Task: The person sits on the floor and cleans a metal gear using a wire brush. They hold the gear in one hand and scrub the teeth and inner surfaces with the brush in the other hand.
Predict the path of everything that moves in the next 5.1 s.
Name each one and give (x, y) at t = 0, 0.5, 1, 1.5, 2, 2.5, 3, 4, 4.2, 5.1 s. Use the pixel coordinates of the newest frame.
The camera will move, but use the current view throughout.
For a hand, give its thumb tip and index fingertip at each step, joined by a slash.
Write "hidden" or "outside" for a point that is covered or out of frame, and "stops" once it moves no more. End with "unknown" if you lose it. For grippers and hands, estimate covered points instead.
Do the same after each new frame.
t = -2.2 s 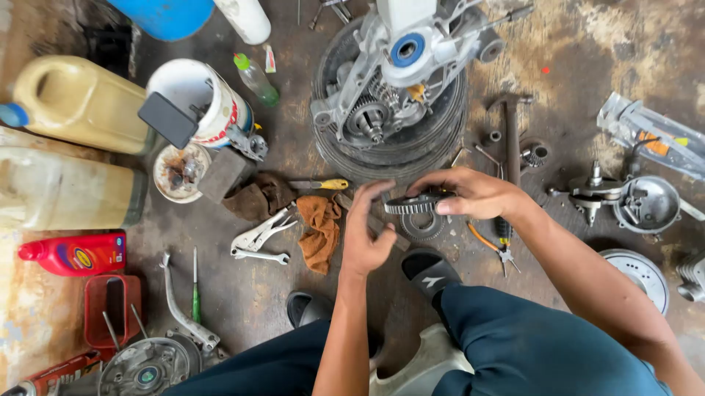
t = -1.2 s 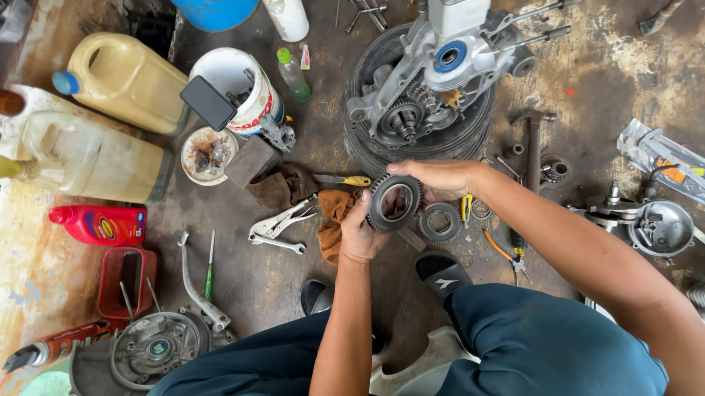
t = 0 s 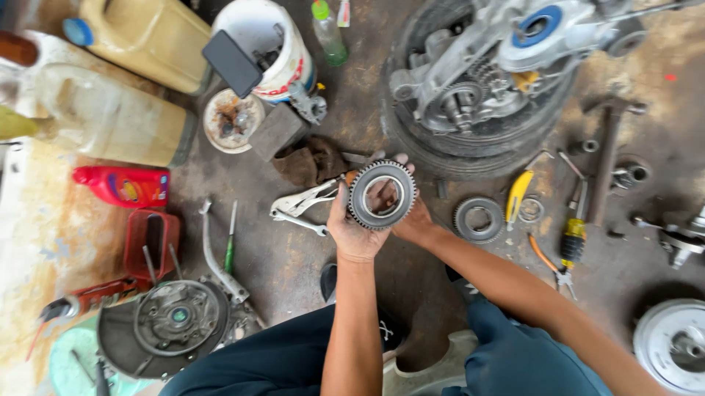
large toothed metal gear: (382, 195) (360, 187) (366, 182) (356, 185) (361, 189) (382, 170) (380, 166) (375, 173) (376, 171) (373, 178)
wooden-handled wire brush: (430, 212) (421, 202) (451, 232) (443, 228) (442, 215) (415, 239) (428, 216) (413, 210) (416, 210) (464, 183)
orange rag: (349, 178) (366, 205) (413, 278) stops
left hand: (335, 175)/(380, 160) (316, 181)/(347, 168) (325, 172)/(363, 147) (315, 178)/(349, 150) (315, 184)/(352, 155) (330, 160)/(371, 142) (330, 155)/(371, 151) (333, 169)/(362, 128) (330, 170)/(360, 141) (323, 167)/(362, 137)
right hand: (374, 202)/(375, 178) (435, 224)/(429, 189) (476, 246)/(466, 227) (462, 237)/(453, 219) (459, 214)/(451, 180) (428, 230)/(421, 216) (439, 221)/(435, 214) (437, 215)/(432, 211) (441, 212)/(439, 209) (460, 192)/(461, 167)

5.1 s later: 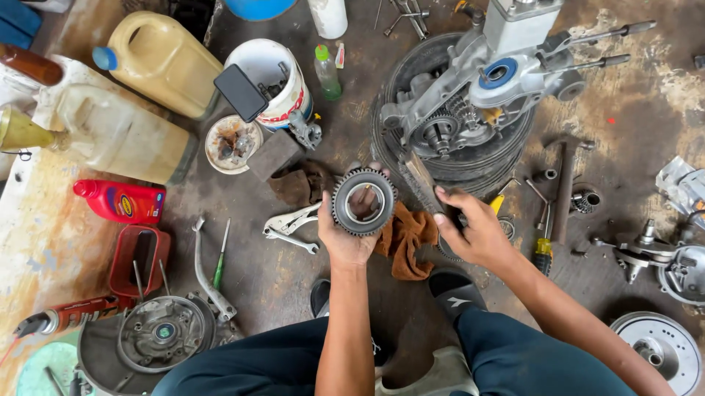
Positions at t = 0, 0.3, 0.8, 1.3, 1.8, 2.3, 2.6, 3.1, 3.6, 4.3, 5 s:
wooden-handled wire brush: (435, 196) (405, 219) (445, 187) (438, 200) (391, 215) (387, 218) (399, 208) (402, 223) (388, 226) (398, 221) (407, 203)
left hand: (321, 190)/(355, 167) (324, 193)/(356, 164) (312, 187)/(353, 165) (315, 200)/(357, 172) (328, 199)/(358, 170) (321, 193)/(364, 167) (327, 194)/(360, 170) (327, 191)/(360, 163) (328, 195)/(351, 158) (328, 195)/(339, 162) (320, 184)/(354, 159)
right hand: (438, 218)/(438, 197) (419, 237)/(415, 230) (446, 212)/(456, 191) (444, 233)/(459, 207) (398, 239)/(399, 225) (399, 240)/(403, 234) (408, 229)/(411, 220) (420, 243)/(418, 235) (405, 251)/(402, 234) (409, 245)/(409, 228) (433, 213)/(427, 211)

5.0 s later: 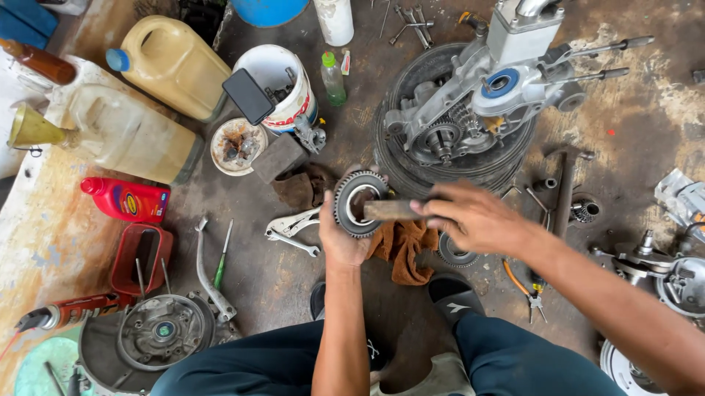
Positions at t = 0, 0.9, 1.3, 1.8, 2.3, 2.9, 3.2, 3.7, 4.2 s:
large toothed metal gear: (360, 204) (375, 207) (380, 206) (378, 203) (388, 197) (390, 197) (391, 197) (396, 198) (398, 200)
wooden-handled wire brush: (408, 210) (436, 196) (430, 194) (429, 177) (429, 160) (428, 162) (426, 161) (452, 158) (458, 158)
left hand: (323, 188)/(357, 165) (333, 188)/(368, 195) (335, 198)/(365, 190) (338, 194)/(369, 172) (415, 217)/(364, 161) (419, 217)/(368, 160) (418, 217)/(374, 169) (423, 226)/(353, 170) (377, 206)/(370, 168)
right hand: (433, 220)/(427, 218) (445, 218)/(446, 194) (442, 219)/(444, 190) (437, 210)/(440, 183) (421, 199)/(427, 170) (419, 204)/(430, 170) (421, 204)/(436, 170) (430, 196)/(449, 167) (435, 196)/(457, 170)

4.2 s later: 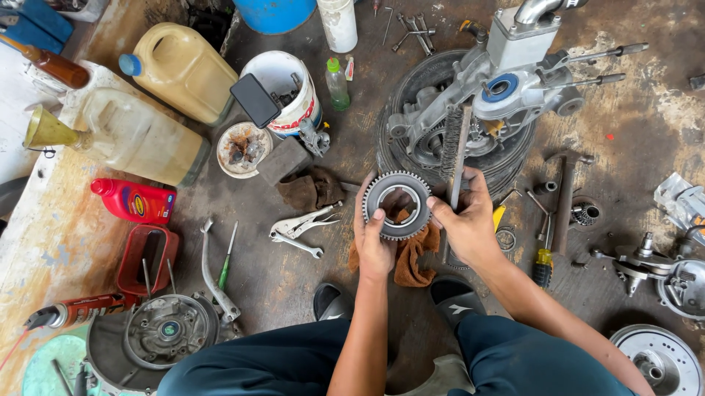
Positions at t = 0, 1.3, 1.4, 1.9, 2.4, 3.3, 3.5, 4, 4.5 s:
large toothed metal gear: (397, 206) (381, 210) (386, 204) (380, 209) (380, 206) (362, 205) (359, 207) (374, 215) (379, 210)
wooden-handled wire brush: (456, 165) (407, 205) (393, 227) (388, 237) (385, 236) (409, 233) (409, 220) (407, 189) (430, 178)
left hand: (376, 211)/(369, 174) (336, 201)/(374, 194) (339, 203)/(375, 207) (330, 202)/(374, 195) (345, 210)/(365, 247) (309, 202)/(357, 186) (308, 203)/(350, 186) (326, 207)/(364, 204) (327, 197)/(363, 185)
right hand: (434, 202)/(455, 176) (422, 229)/(420, 222) (407, 249)/(404, 246) (407, 257)/(404, 252) (402, 258)/(400, 257) (426, 254)/(423, 253) (417, 244)/(417, 237) (413, 211)/(412, 200) (442, 204)/(444, 179)

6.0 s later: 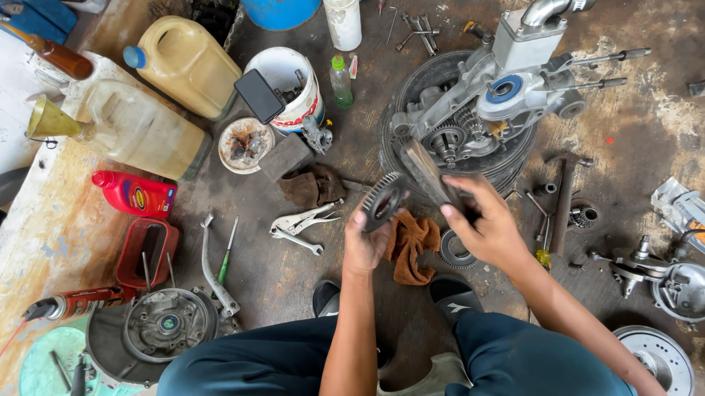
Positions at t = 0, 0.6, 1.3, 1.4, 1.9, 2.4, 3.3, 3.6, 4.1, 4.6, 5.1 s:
large toothed metal gear: (382, 201) (387, 205) (388, 207) (388, 202) (371, 207) (365, 209) (371, 209) (380, 214) (375, 207) (376, 202) (380, 198)
wooden-handled wire brush: (435, 181) (437, 199) (433, 204) (419, 212) (413, 207) (417, 196) (418, 189) (407, 190) (423, 181) (425, 181) (477, 203)
left hand: (359, 213)/(386, 185) (396, 239)/(381, 175) (417, 232)/(377, 173) (419, 229)/(381, 172) (396, 229)/(358, 178) (391, 226)/(357, 178) (397, 229)/(364, 177) (403, 233)/(370, 175) (383, 214)/(372, 182) (370, 201)/(368, 187) (395, 203)/(381, 196)
right hand: (448, 209)/(446, 180) (448, 216)/(442, 184) (455, 206)/(437, 201) (436, 213)/(418, 211) (436, 207)/(412, 207) (432, 197)/(418, 194) (446, 191)/(416, 189) (438, 193)/(410, 191) (435, 195)/(426, 175) (443, 202)/(435, 177) (497, 234)/(474, 182)

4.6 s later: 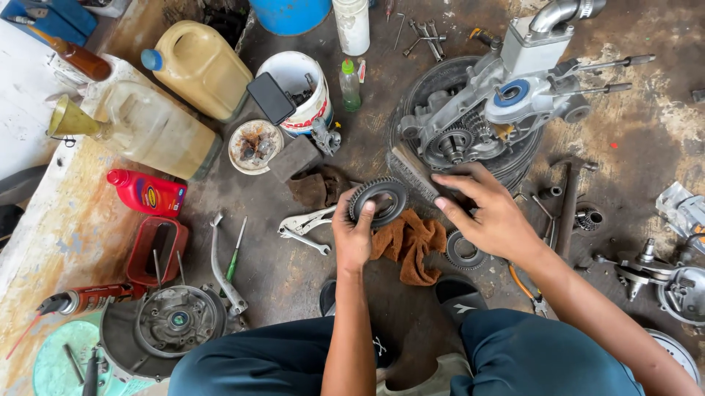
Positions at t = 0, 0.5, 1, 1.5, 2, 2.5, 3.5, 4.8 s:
large toothed metal gear: (378, 204) (382, 198) (380, 257) (366, 276) (354, 259) (369, 245) (382, 257) (369, 251)
wooden-handled wire brush: (426, 183) (476, 204) (461, 305) (424, 314) (396, 275) (384, 241) (424, 221) (399, 267)
left hand: (372, 202)/(370, 189) (396, 204)/(383, 196) (391, 269)/(379, 256) (378, 279)/(369, 278) (375, 253)/(360, 252) (389, 247)/(373, 245) (387, 257)/(377, 250) (367, 264)/(366, 249)
right hand: (444, 204)/(437, 179) (495, 235)/(474, 183) (466, 359)/(472, 308) (424, 365)/(423, 326) (397, 314)/(399, 274) (387, 275)/(383, 238) (438, 238)/(422, 218) (404, 311)/(405, 286)

